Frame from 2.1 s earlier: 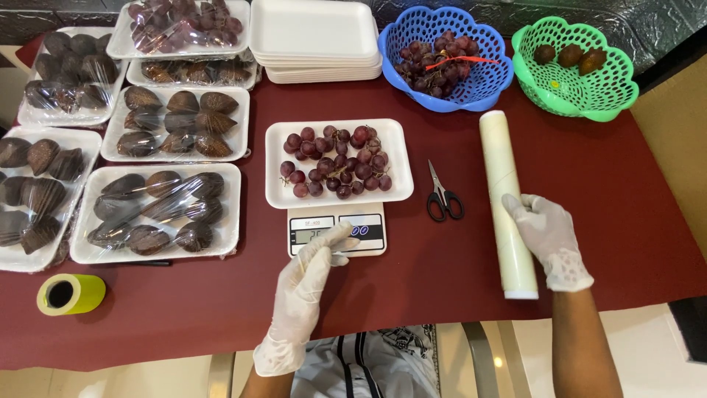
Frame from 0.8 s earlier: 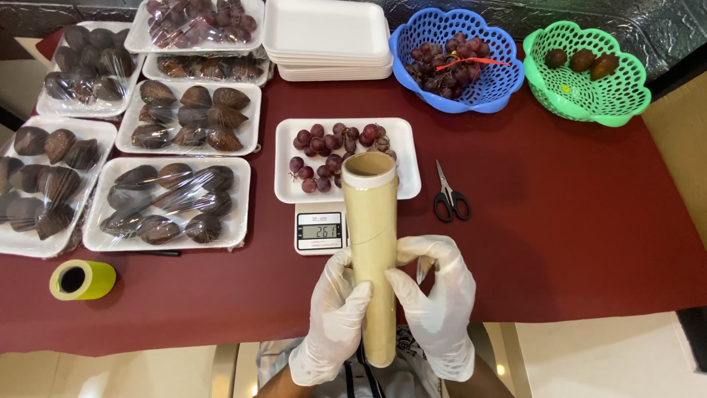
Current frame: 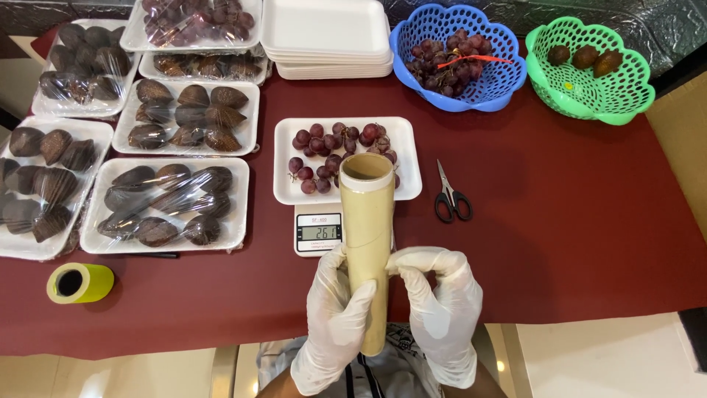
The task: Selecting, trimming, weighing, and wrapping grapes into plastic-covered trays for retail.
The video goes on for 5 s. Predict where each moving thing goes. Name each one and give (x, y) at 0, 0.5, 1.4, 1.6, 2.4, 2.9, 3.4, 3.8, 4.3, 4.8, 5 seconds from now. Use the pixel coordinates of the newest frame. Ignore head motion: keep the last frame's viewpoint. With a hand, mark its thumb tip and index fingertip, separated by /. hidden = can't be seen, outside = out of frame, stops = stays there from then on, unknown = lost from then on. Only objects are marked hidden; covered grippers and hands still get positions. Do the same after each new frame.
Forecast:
roll of plastic cling film: (369, 261) (378, 269) (365, 284) (366, 286) (345, 302) (345, 293) (331, 290) (329, 289) (330, 292) (330, 295) (323, 294)
left hand: (369, 283)/(355, 246) (384, 293)/(363, 251) (387, 292)/(383, 265) (381, 292)/(381, 255) (366, 294)/(365, 267) (362, 275)/(364, 239) (332, 259)/(336, 225) (325, 256)/(329, 225) (326, 256)/(330, 229) (319, 248)/(331, 223) (315, 248)/(327, 223)
right hand: (404, 262)/(397, 268) (400, 258)/(401, 258) (414, 256)/(407, 238) (396, 247)/(389, 221) (381, 243)/(372, 242) (380, 225)/(376, 223) (373, 259)/(364, 247) (364, 267)/(362, 269) (354, 272)/(351, 270) (355, 277)/(353, 271) (349, 297)/(347, 281)

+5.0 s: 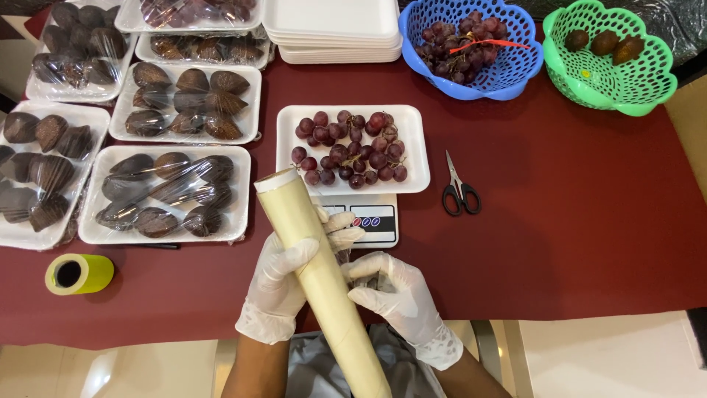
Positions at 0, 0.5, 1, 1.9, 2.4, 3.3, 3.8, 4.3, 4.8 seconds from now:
roll of plastic cling film: (325, 291) (325, 289) (321, 288) (316, 284) stops
left hand: (317, 244)/(330, 217) (312, 238)/(325, 213) (306, 238)/(317, 211) (301, 235)/(305, 212) (300, 247)/(305, 220) (294, 243)/(301, 198) (292, 239)/(302, 196) (285, 240)/(296, 190) (283, 239)/(291, 188)
right hand: (351, 294)/(349, 277) (366, 277)/(367, 279) (350, 301)/(351, 282) (355, 298)/(352, 284) (355, 294)/(358, 298) (358, 296)/(363, 294) (360, 301)/(361, 302) (365, 304)/(366, 306) (364, 308)/(367, 307)

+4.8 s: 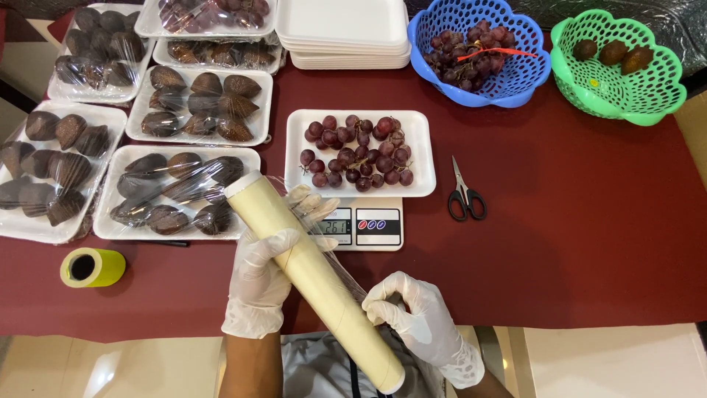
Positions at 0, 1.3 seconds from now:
left hand: (292, 237)/(300, 188) (279, 229)/(287, 186)

